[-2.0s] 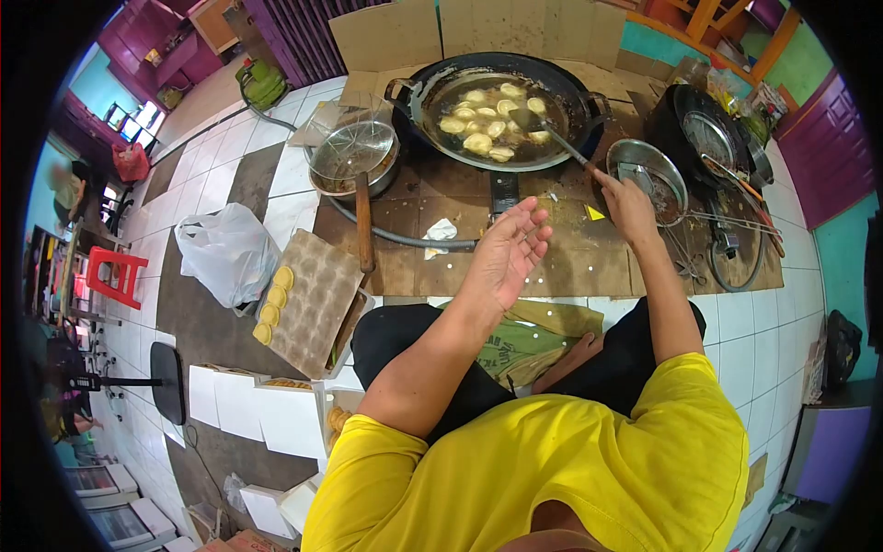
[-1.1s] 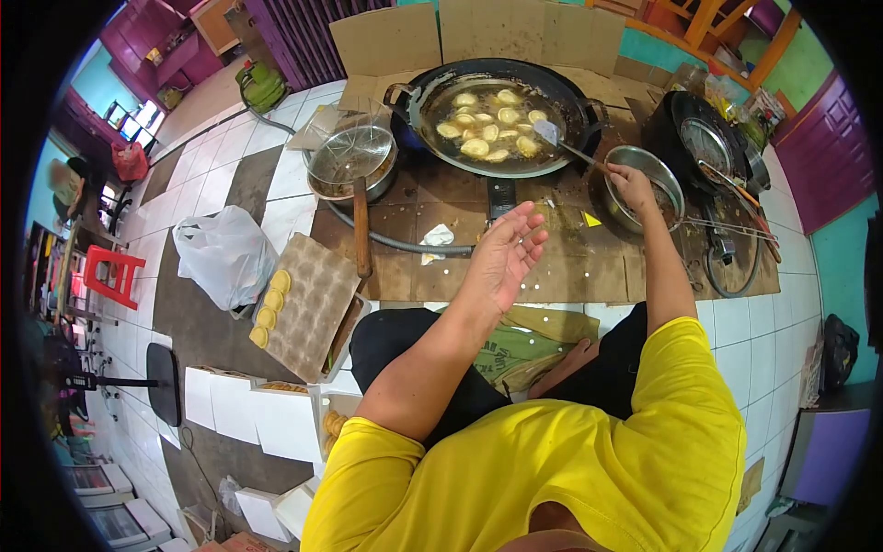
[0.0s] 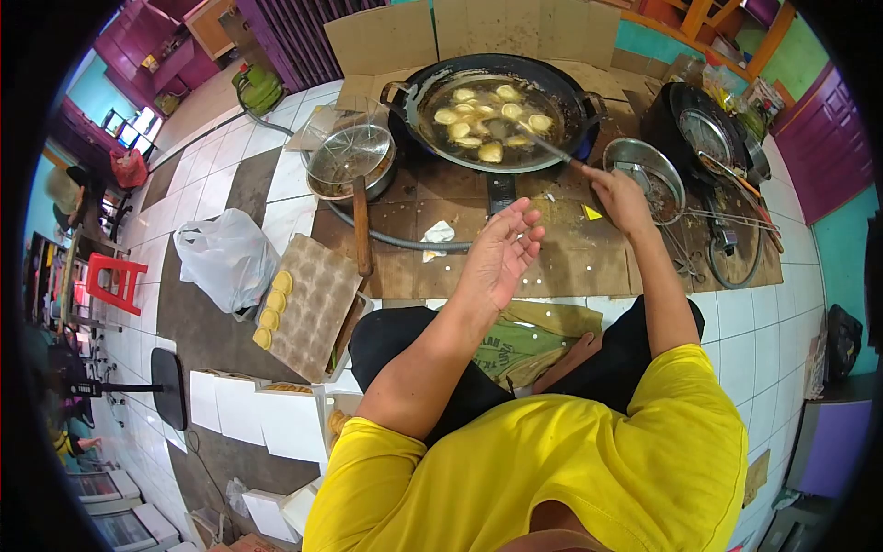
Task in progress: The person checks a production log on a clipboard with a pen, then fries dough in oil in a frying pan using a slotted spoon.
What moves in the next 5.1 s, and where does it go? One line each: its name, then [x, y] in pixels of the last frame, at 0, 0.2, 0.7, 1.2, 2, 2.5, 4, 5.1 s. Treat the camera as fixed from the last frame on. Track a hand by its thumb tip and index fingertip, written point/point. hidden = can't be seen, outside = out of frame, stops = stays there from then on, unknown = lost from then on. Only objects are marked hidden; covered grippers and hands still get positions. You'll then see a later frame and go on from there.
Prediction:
long metal spatula with wooden handle: [541, 144] [576, 119] [575, 133] [552, 145] [559, 154] [519, 134] [551, 126] [594, 113]
right hand: [598, 187]/[589, 170] [606, 152]/[602, 138] [616, 162]/[614, 153] [605, 189]/[601, 174] [619, 187]/[601, 174] [559, 169]/[554, 156] [573, 138]/[574, 135] [608, 166]/[610, 159]

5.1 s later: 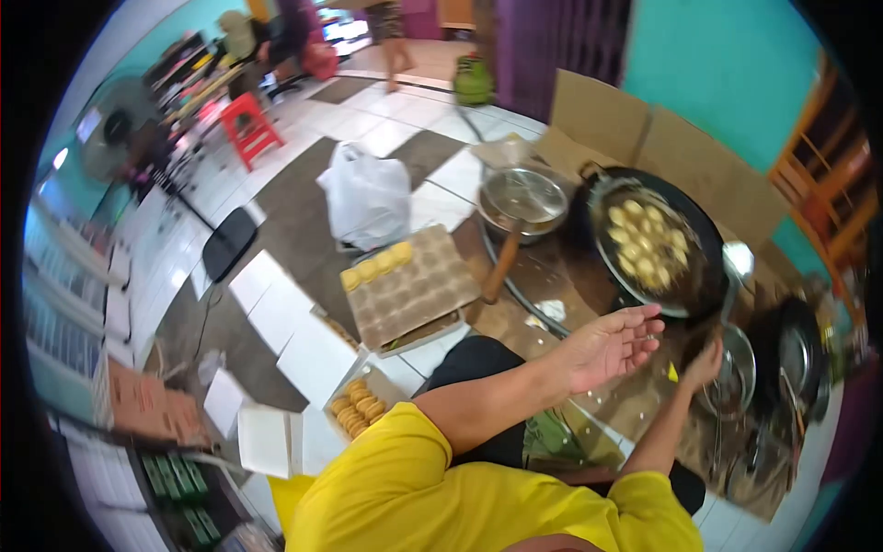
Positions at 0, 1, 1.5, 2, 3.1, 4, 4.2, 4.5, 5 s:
floured tray with raw pastries: [408, 287] [404, 285] [405, 279] [339, 269] [301, 217] [378, 202] [383, 208] [381, 207] [359, 206]
left hand: [636, 316]/[652, 308] [396, 321]/[401, 324] [384, 309]/[388, 306] [316, 306]/[319, 301] [274, 248]/[277, 243] [362, 214]/[364, 213] [369, 218]/[371, 218] [363, 216]/[369, 218] [376, 343]/[385, 339]
right hand: [715, 343]/[719, 338] [763, 421]/[770, 420] [745, 434]/[753, 430] [739, 427]/[751, 419] [707, 445]/[712, 433] [695, 433]/[698, 426] [694, 433]/[699, 428] [696, 435]/[700, 430] [717, 432]/[723, 420]

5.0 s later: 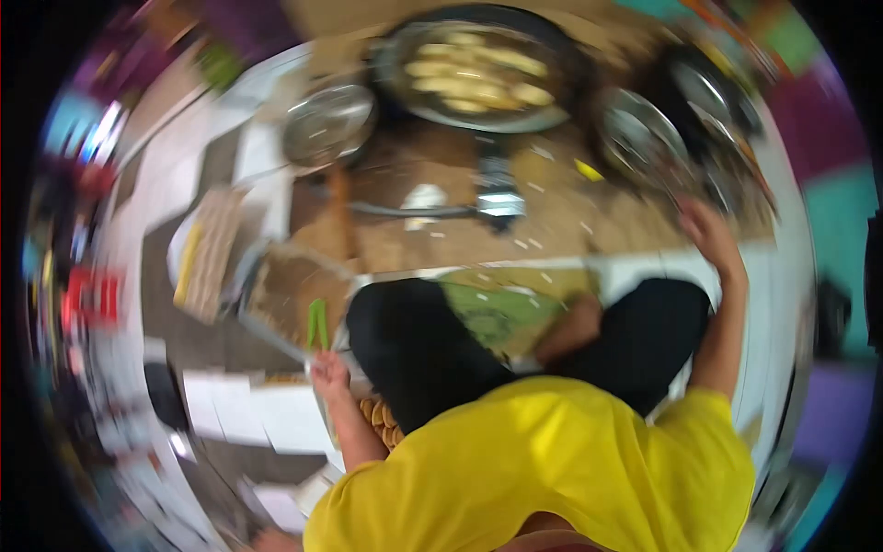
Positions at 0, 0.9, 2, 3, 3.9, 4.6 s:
clipboard with production log: hidden [669, 431] [696, 440] [771, 425] [772, 426] [779, 454]
black pen: hidden [667, 435] [697, 485] [785, 412] [784, 419] [780, 506]
left hand: [312, 364]/[314, 354] [283, 324]/[296, 284] [452, 351]/[486, 318] [751, 466]/[756, 446] [752, 466]/[760, 441] [756, 483]/[765, 466]
right hand: [684, 220]/[682, 203] [667, 445]/[672, 441] [696, 482]/[691, 478] [780, 414]/[774, 411] [778, 422]/[773, 419] [793, 489]/[797, 496]

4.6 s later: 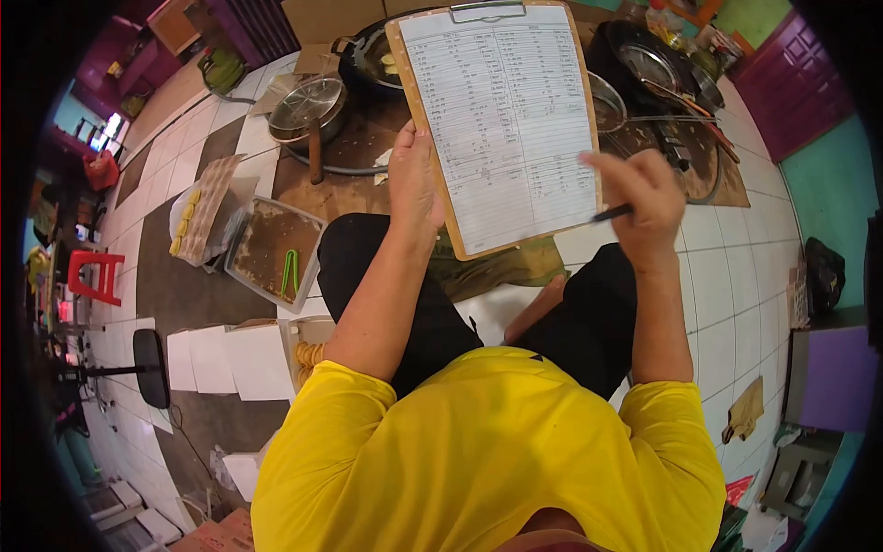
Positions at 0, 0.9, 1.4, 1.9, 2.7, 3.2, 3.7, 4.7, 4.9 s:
black pen: [613, 214] [519, 194] [523, 183] [519, 179] [515, 178] [512, 179] stops
right hand: [610, 174]/[597, 155] [521, 162]/[508, 160] [532, 166]/[512, 144] [527, 163]/[509, 143] stops

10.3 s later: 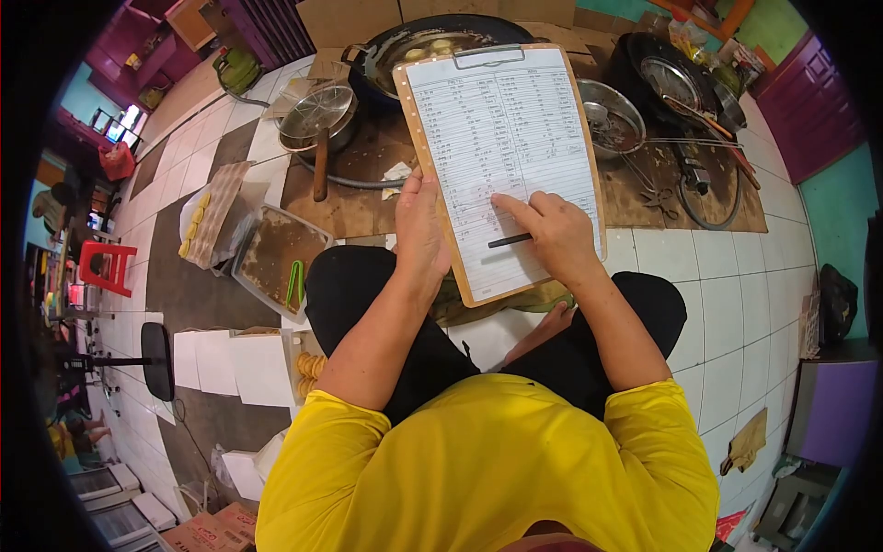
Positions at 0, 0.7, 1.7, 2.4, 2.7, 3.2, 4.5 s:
clipboard with production log: [504, 168] [502, 171] [505, 173] [503, 171] [501, 170] [500, 165] [747, 338]
black pen: [510, 240] [511, 239] [600, 190] [602, 192] [600, 193] [620, 186] [780, 409]
right hand: [526, 223]/[504, 198] [527, 223]/[504, 199] [600, 185]/[596, 157] [600, 182]/[597, 153] [600, 183]/[596, 155] [607, 172]/[603, 153] [772, 390]/[768, 378]

